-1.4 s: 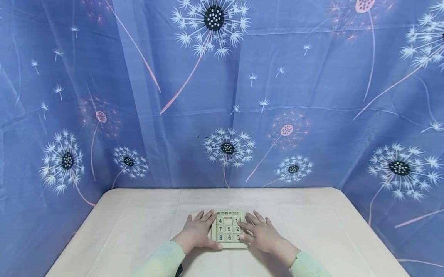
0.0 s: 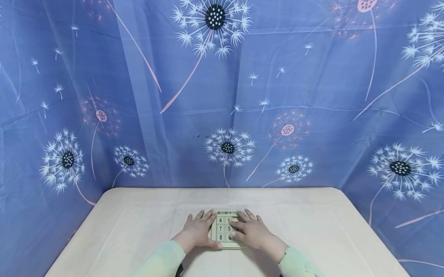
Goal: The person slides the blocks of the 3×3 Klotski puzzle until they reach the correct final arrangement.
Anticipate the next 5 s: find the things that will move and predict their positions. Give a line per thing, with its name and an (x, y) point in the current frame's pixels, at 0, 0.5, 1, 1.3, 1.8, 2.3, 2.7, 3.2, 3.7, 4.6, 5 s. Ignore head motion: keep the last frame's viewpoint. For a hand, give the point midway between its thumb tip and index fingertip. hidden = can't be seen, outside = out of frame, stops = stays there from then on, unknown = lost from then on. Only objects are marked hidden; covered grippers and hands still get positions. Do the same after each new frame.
right hand: (233, 229) (242, 233) (243, 239) (242, 238) (241, 234) (241, 233) (241, 230) (241, 229) (242, 232) (243, 249) (242, 247)

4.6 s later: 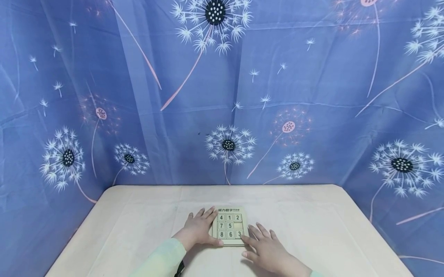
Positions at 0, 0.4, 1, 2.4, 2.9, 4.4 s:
right hand: (244, 246) (243, 245) (243, 242) (241, 238) (234, 244) unknown

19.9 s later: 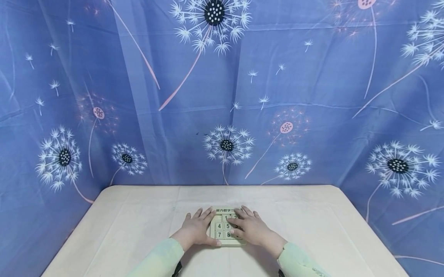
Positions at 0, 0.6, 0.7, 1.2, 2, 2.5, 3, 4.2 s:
right hand: (231, 225) (227, 226) (226, 226) (225, 226) (229, 223) (239, 223) (242, 224) (237, 224)

